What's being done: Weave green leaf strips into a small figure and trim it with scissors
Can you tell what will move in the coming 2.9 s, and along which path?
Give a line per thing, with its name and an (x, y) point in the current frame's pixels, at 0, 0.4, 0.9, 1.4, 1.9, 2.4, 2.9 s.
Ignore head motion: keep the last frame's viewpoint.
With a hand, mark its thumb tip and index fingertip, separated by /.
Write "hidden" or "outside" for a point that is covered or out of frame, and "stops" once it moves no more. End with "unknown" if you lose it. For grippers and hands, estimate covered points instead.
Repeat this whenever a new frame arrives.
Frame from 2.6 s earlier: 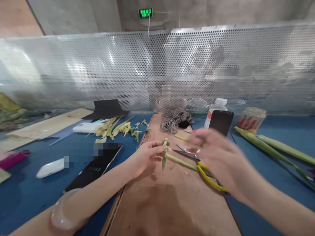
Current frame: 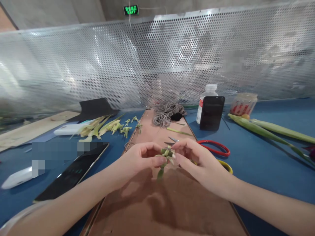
small woven green leaf figure: (165, 159) (165, 160) (164, 164) (164, 163) (165, 164) stops
left hand: (168, 159)/(169, 155) (166, 157)/(169, 156) (166, 164)/(169, 159) (165, 159)/(169, 156) (164, 160)/(170, 155) (163, 161)/(169, 158) (164, 165)/(170, 159)
right hand: (174, 155)/(173, 152) (172, 158)/(170, 154) (171, 164)/(166, 163) (172, 158)/(170, 161) (173, 158)/(170, 160) (174, 160)/(171, 161) (176, 161)/(169, 160)

